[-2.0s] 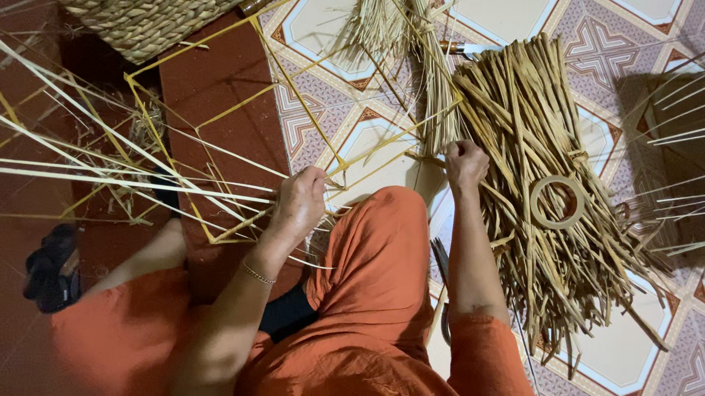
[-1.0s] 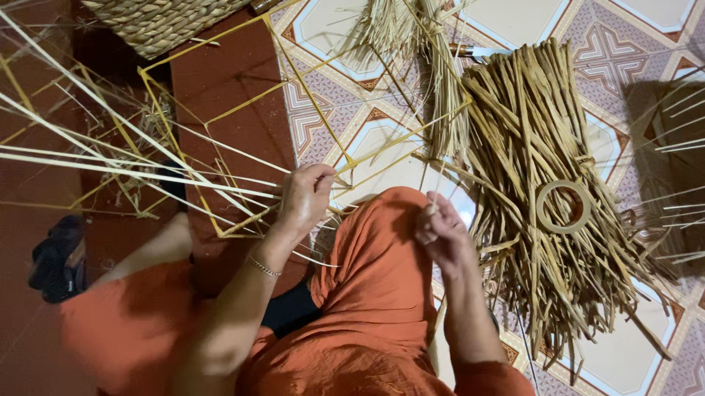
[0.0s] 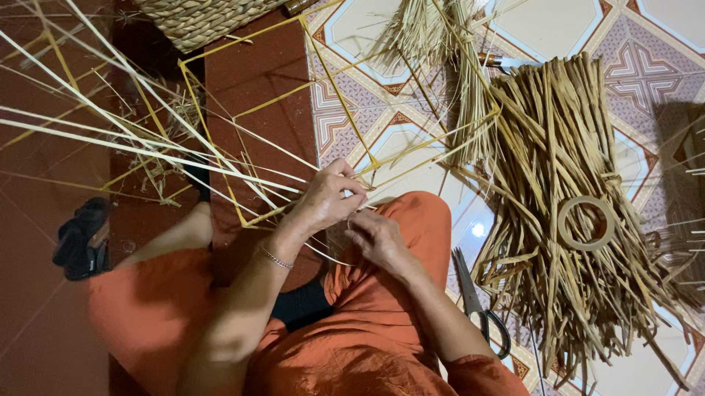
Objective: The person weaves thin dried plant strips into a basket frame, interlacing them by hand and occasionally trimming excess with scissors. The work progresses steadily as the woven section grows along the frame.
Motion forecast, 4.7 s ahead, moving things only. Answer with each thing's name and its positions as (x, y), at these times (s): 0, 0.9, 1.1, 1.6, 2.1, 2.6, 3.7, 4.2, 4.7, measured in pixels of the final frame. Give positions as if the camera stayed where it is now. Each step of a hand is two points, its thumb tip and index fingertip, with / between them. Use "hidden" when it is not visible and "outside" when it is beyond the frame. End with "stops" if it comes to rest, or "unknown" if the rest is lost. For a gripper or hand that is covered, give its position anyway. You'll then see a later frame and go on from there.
black scissors: (474, 308) (474, 308) (474, 308) (474, 308) (474, 308) (474, 308) (474, 308) (474, 308) (488, 284)
thin pale plant strip: (424, 165) (434, 146) (509, 138) (466, 39) (327, 83) (311, 88) (300, 89) (307, 103) (316, 108)
left hand: (365, 197)/(364, 192) (368, 192)/(369, 185) (352, 163)/(358, 160) (349, 178)/(341, 159) (350, 170)/(356, 169) (361, 169)/(359, 178) (359, 174)/(356, 173) (357, 165)/(357, 165) (358, 159)/(357, 153)
right hand: (347, 233)/(348, 220) (425, 148)/(422, 148) (457, 177)/(455, 173) (439, 112)/(435, 109) (350, 159)/(356, 153) (370, 186)/(372, 180) (370, 165)/(372, 165) (456, 212)/(456, 205) (487, 312)/(494, 303)

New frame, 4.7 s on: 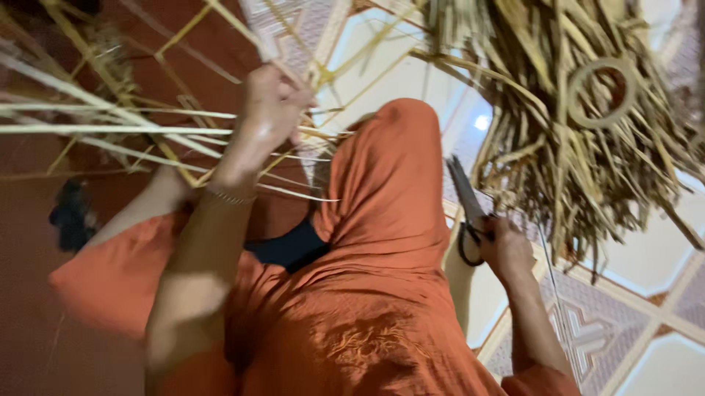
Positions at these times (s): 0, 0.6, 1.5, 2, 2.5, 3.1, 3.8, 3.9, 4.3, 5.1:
black scissors: (474, 215) (493, 227) (370, 198) (365, 197) (360, 188) (359, 186) (354, 186) (356, 184) (360, 181) (383, 189)
thin pale plant strip: (237, 27) (215, 28) hidden hidden hidden hidden hidden hidden hidden hidden
left hand: (307, 89)/(306, 82) (320, 92)/(313, 99) (325, 103)/(319, 100) (328, 103)/(320, 101) (327, 105)/(320, 102) (329, 106)/(323, 105) (332, 108)/(323, 105) (331, 108)/(323, 107) (333, 109)/(326, 106) (335, 109)/(330, 107)
right hand: (481, 236)/(489, 226) (488, 240)/(500, 215) (397, 228)/(401, 180) (391, 222)/(393, 177) (384, 217)/(387, 167) (383, 218)/(386, 167) (383, 209)/(378, 166) (383, 214)/(382, 164) (383, 211)/(381, 165) (399, 215)/(393, 176)

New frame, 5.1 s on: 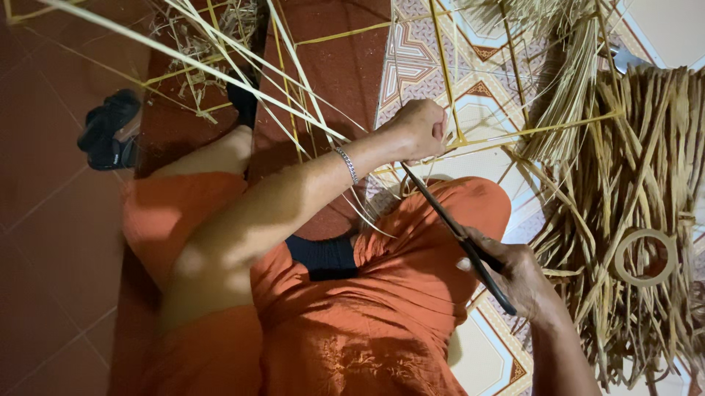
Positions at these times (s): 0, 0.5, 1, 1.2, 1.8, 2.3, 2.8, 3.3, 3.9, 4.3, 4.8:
yellow wire basket frame with pale ribs: (395, 75) (394, 75) (395, 76) (393, 75) (393, 76) (398, 77) (400, 74) (406, 76) (403, 75) (402, 78) (410, 78)
black scissors: (463, 238) (459, 227) (467, 250) (503, 263) (508, 271) (635, 311) stops
left hand: (435, 146)/(432, 142) (432, 147)/(432, 143) (436, 146)/(432, 142) (435, 144)/(431, 141) (435, 145)/(430, 139) (439, 144)/(432, 143) (439, 147)/(432, 144) (440, 147)/(432, 146) (437, 144)/(433, 144) (435, 146)/(436, 141) (436, 146)/(438, 129)
right hand: (461, 265)/(465, 228) (452, 262)/(465, 218) (465, 273)/(472, 243) (492, 294)/(504, 257) (495, 285)/(519, 275) (395, 196)/(397, 181) (433, 207)/(430, 206) (423, 179)/(418, 187) (428, 166)/(420, 168) (452, 175)/(447, 161) (456, 126)/(459, 117)

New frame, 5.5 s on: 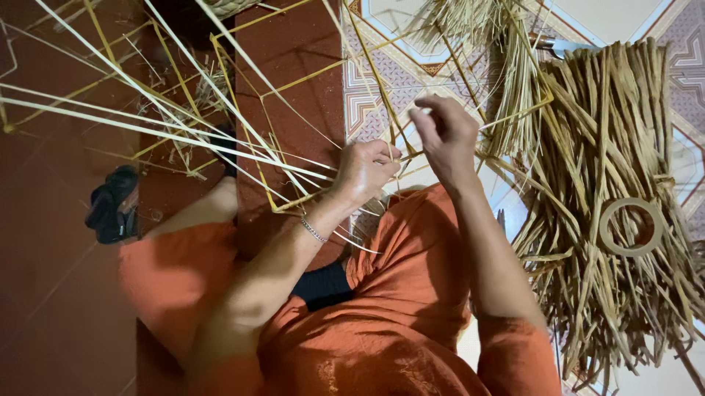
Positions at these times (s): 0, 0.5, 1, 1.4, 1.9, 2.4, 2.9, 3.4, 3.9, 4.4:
right hand: (414, 112)/(419, 104) (405, 177)/(407, 163) (403, 178)/(403, 182) (414, 187)/(418, 189) (404, 129)/(415, 126) (419, 157)/(424, 154) (403, 173)/(410, 167) (408, 184)/(409, 170) (426, 164)/(433, 163) (406, 134)/(416, 131)

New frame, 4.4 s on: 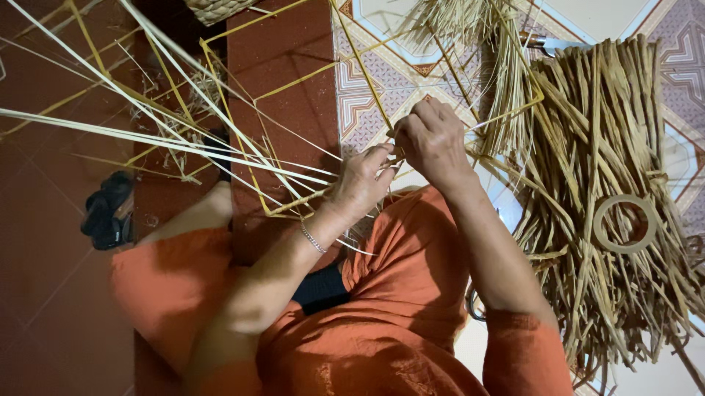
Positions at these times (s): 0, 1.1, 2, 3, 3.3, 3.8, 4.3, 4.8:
yellow wire basket frame with pale ribs: (344, 108) (339, 112) (346, 112) (360, 109) (365, 106) (360, 105) (353, 108) (351, 107)
roll of tape: (624, 223) (624, 223) (624, 223) (624, 223) (624, 223) (624, 223) (624, 223) (640, 247)
left hand: (391, 168)/(392, 147) (393, 172)/(389, 156) (396, 168)/(396, 161) (384, 176)/(366, 148) (394, 170)/(393, 161) (393, 167)/(395, 160) (390, 163)/(392, 159) (383, 161)/(382, 158)
right hand: (396, 134)/(406, 131) (415, 169)/(421, 167) (389, 127)/(393, 119) (405, 155)/(420, 156) (399, 149)/(415, 153) (398, 143)/(412, 147) (604, 227)/(617, 230) (642, 259)/(644, 254)

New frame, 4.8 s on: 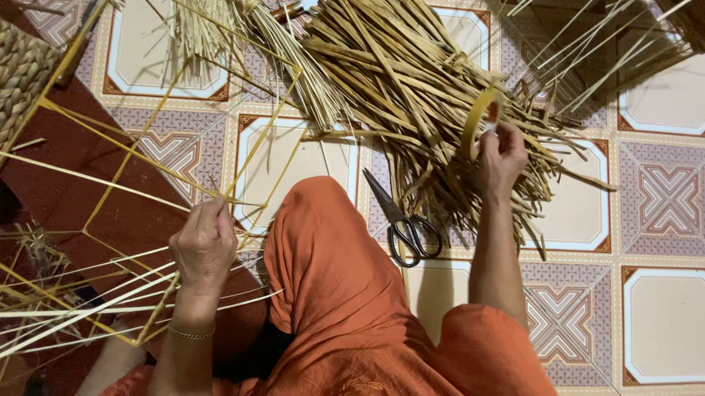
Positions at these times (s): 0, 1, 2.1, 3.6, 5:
roll of tape: (481, 123) (401, 224) stops
brown dried plant strand: hidden (517, 135) (557, 216) (313, 248) (182, 79)
left hand: (221, 204)/(220, 200) (218, 207)/(218, 201) (227, 194)/(226, 186) (227, 196)/(224, 190) (242, 199)/(235, 189)
right hand: (492, 130)/(492, 123) (467, 124)/(469, 126) (542, 180)/(548, 169) (254, 197)/(252, 197) (192, 81)/(194, 62)

